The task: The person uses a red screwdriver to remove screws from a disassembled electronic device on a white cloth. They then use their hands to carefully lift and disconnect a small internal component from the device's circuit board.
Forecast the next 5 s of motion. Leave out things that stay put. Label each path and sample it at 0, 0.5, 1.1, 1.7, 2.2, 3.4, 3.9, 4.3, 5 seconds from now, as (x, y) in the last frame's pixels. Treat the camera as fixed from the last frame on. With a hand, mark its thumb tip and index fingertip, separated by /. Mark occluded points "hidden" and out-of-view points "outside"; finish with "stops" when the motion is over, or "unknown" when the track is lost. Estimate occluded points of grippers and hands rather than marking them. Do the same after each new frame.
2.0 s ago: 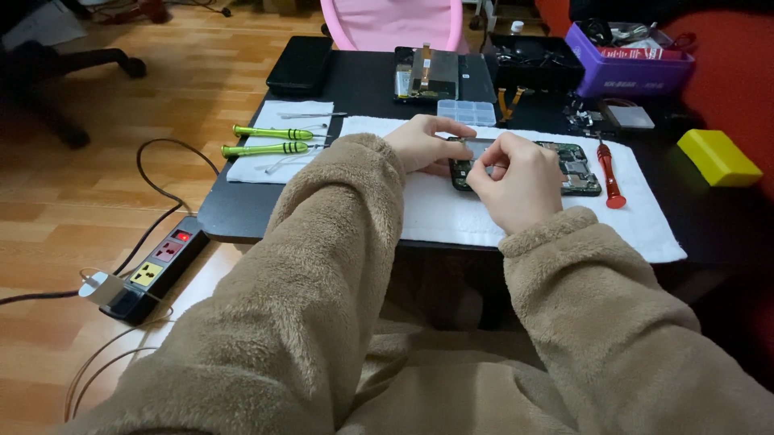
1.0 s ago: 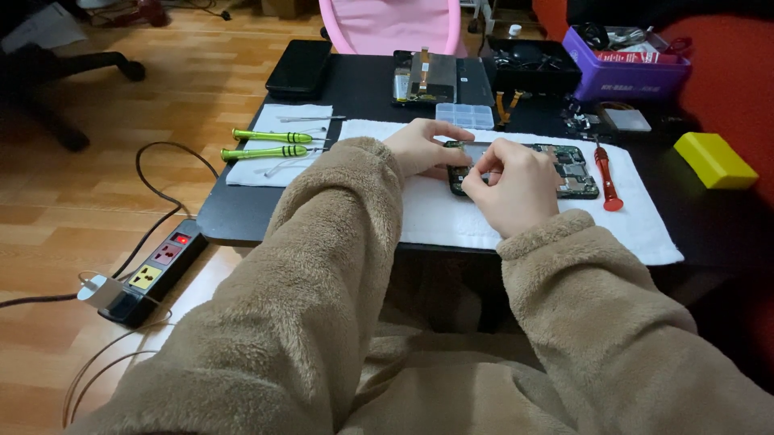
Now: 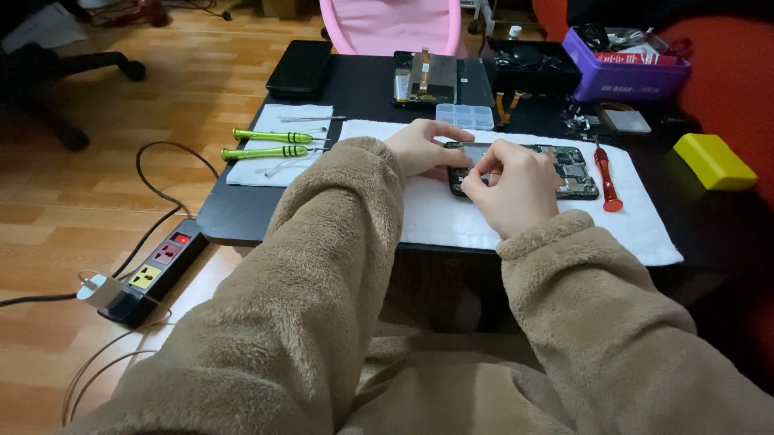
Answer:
left hand: (472, 164)/(468, 138) (472, 164)/(468, 139) (473, 163)/(469, 139) (470, 164)/(468, 139) (470, 165)/(469, 140) (471, 165)/(469, 139) (473, 164)/(468, 140) (472, 165)/(470, 140) (463, 149)/(468, 140)

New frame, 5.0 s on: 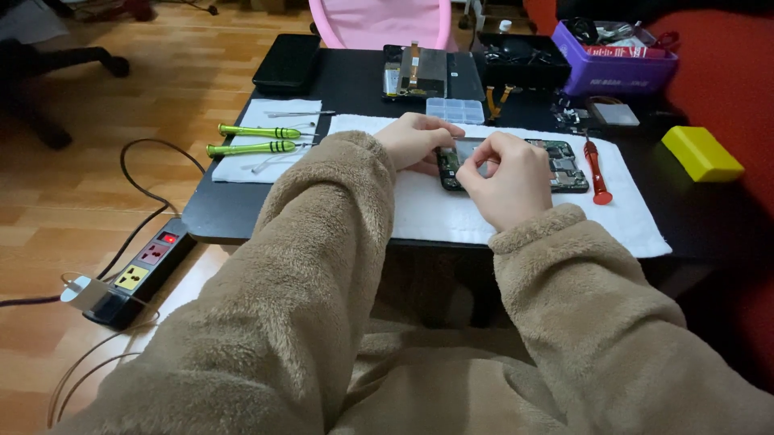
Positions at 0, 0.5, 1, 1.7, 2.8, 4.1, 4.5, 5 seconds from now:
left hand: (453, 143)/(458, 134) (449, 148)/(460, 136) (452, 152)/(459, 135) (455, 156)/(460, 134) stops

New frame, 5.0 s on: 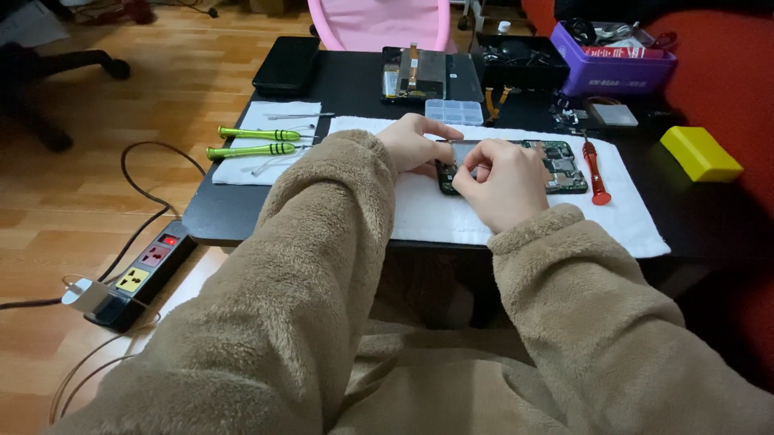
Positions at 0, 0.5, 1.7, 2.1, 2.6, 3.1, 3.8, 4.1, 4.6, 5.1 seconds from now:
left hand: (452, 160)/(457, 135) (454, 160)/(457, 137) (420, 151)/(448, 150) (423, 164)/(453, 166) (423, 169)/(455, 173) (422, 170)/(460, 175) (423, 174)/(458, 177) stops
right hand: (464, 171)/(465, 177) (467, 171)/(467, 175) (464, 181)/(466, 178) (465, 180)/(465, 180) (465, 182)/(467, 181) (468, 186)/(471, 183) (476, 189)/(467, 183) stops

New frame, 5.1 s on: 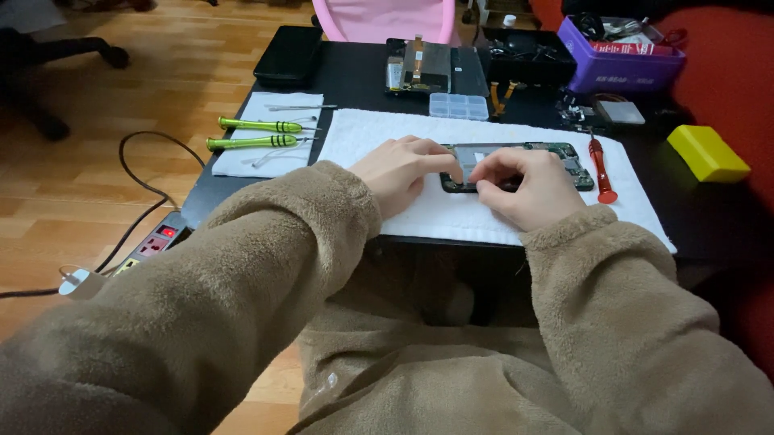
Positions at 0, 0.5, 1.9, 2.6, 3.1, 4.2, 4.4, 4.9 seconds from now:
left hand: (421, 170)/(455, 177) (420, 169)/(459, 177) (424, 173)/(463, 176) (426, 172)/(463, 178) (427, 168)/(464, 178) (442, 188)/(456, 196) (457, 180)/(463, 185) (461, 177)/(464, 174)
right hand: (480, 190)/(471, 179) (478, 191)/(473, 181) (480, 193)/(472, 180) (480, 190)/(471, 179) (480, 192)/(471, 181) (478, 191)/(472, 182) (482, 193)/(478, 187) (493, 193)/(491, 189)

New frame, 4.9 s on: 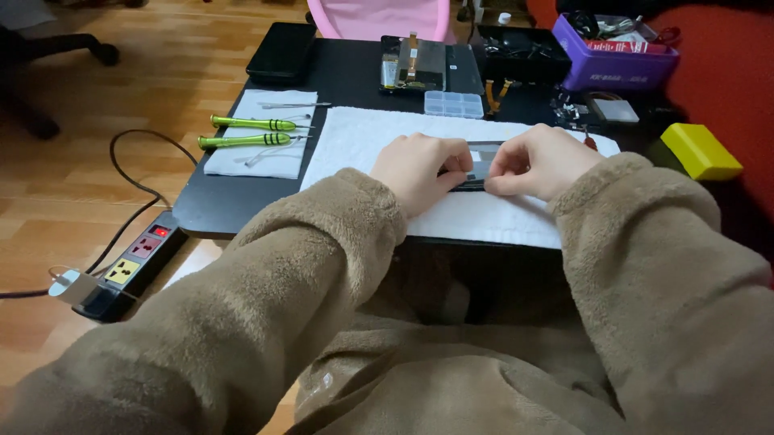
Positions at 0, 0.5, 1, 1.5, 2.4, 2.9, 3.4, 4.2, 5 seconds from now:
opened smartphone with exposed circuit board: (509, 164) (509, 164) (509, 164) (504, 165) (488, 160) (466, 159) stops
left hand: (459, 174)/(463, 172) (465, 180)/(468, 177) (467, 179)/(475, 188) (512, 182)/(513, 186) (487, 177)/(496, 167) (469, 175)/(464, 176) (485, 178)/(468, 177) (495, 176)/(478, 176) (500, 173)/(517, 180)
right hand: (492, 190)/(490, 186) (506, 187)/(507, 186) (526, 190)/(528, 185) (527, 185)/(526, 181) (541, 183)/(540, 180) (521, 179)/(522, 174) (525, 180)/(525, 174) (525, 179)/(526, 177) (526, 185)/(526, 178)

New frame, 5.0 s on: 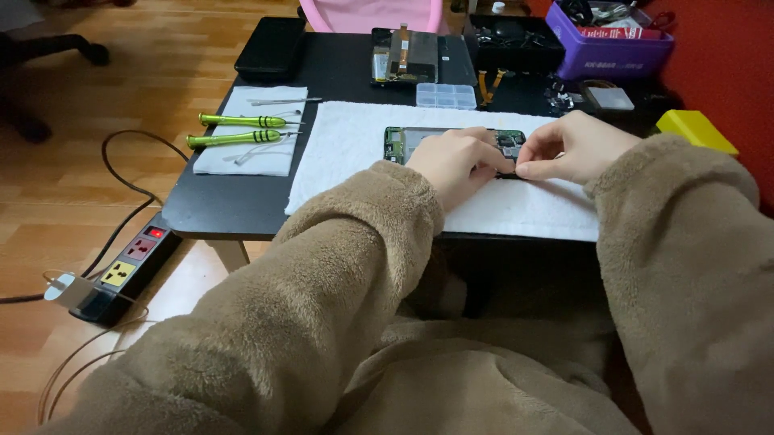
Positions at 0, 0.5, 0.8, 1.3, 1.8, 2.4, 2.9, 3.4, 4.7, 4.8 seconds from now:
right hand: (520, 178)/(521, 171) (523, 178)/(521, 172) (520, 178)/(521, 172) (530, 164)/(524, 167) (529, 169)/(524, 166) (525, 171)/(526, 165) (525, 173)/(523, 161) (528, 173)/(524, 160) (521, 177)/(523, 177) (523, 179)/(525, 179)

